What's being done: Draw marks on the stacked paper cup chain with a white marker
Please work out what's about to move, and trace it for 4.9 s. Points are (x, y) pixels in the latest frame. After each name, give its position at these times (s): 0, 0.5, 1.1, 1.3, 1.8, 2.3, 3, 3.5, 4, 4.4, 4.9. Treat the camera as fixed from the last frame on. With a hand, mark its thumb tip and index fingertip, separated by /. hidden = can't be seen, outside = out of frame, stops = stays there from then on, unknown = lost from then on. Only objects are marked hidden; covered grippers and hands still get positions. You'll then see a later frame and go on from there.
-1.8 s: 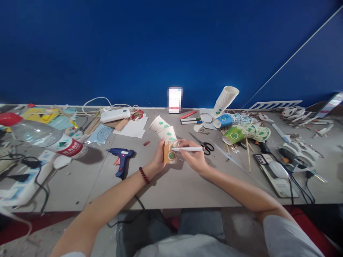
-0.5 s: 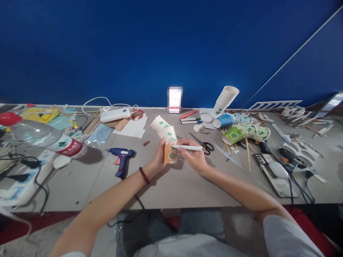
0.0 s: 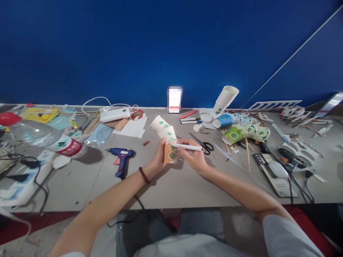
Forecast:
chain of stacked paper cups: (168, 138) (168, 138) (168, 137) (168, 137) (164, 136) stops
white marker pen: (187, 146) (187, 149) (188, 146) (188, 147) (187, 149) (184, 152) stops
left hand: (166, 135)/(173, 141) (166, 135)/(174, 140) (166, 136)/(173, 140) (166, 136)/(173, 140) (161, 136)/(168, 138) (157, 135)/(167, 136) stops
right hand: (180, 147)/(177, 145) (179, 150)/(179, 150) (180, 147)/(178, 146) (180, 147)/(178, 146) (178, 149)/(178, 148) (176, 154)/(175, 153) (176, 155)/(175, 155) (175, 155)/(174, 156) (175, 155)/(174, 155) (175, 157)/(174, 158) (176, 155)/(173, 155)

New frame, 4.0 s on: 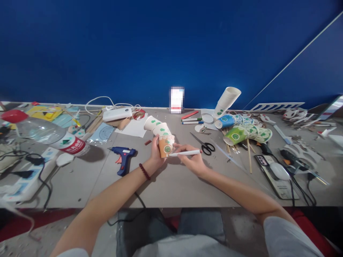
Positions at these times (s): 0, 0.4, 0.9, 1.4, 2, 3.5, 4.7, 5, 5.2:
white marker pen: (185, 153) (184, 155) (185, 153) (185, 153) (185, 153) (190, 148) (191, 148) (190, 150) (189, 151)
left hand: (159, 134)/(168, 135) (159, 134)/(167, 135) (159, 134)/(168, 136) (159, 134)/(169, 136) (159, 134)/(167, 135) (161, 132)/(170, 136) (166, 136)/(172, 139) stops
right hand: (177, 155)/(176, 155) (177, 157)/(175, 158) (177, 155)/(175, 154) (177, 155)/(175, 154) (176, 154)/(175, 153) (181, 147)/(181, 146) (181, 147)/(182, 148) (181, 150)/(180, 152) (180, 152)/(180, 154)

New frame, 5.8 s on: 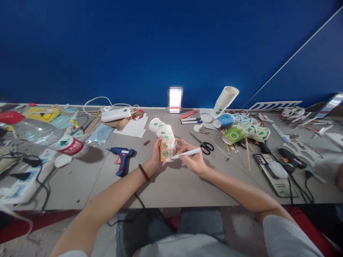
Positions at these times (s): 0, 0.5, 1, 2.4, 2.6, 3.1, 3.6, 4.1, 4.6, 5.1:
white marker pen: (186, 153) (187, 153) (189, 146) stops
right hand: (176, 155)/(178, 157) (177, 155)/(178, 157) (181, 145)/(181, 145) (179, 149)/(180, 151) (180, 149)/(181, 151) (180, 149)/(181, 150) (180, 147)/(180, 147) stops

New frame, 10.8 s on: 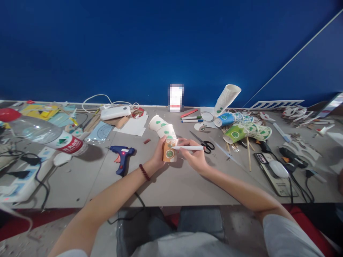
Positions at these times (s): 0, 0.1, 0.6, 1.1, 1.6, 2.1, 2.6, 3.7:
left hand: (167, 134)/(172, 139) (167, 134)/(172, 139) (167, 134)/(173, 139) (167, 134)/(173, 139) (167, 134)/(173, 139) (167, 134)/(173, 139) (166, 134)/(172, 139) (159, 132)/(168, 135)

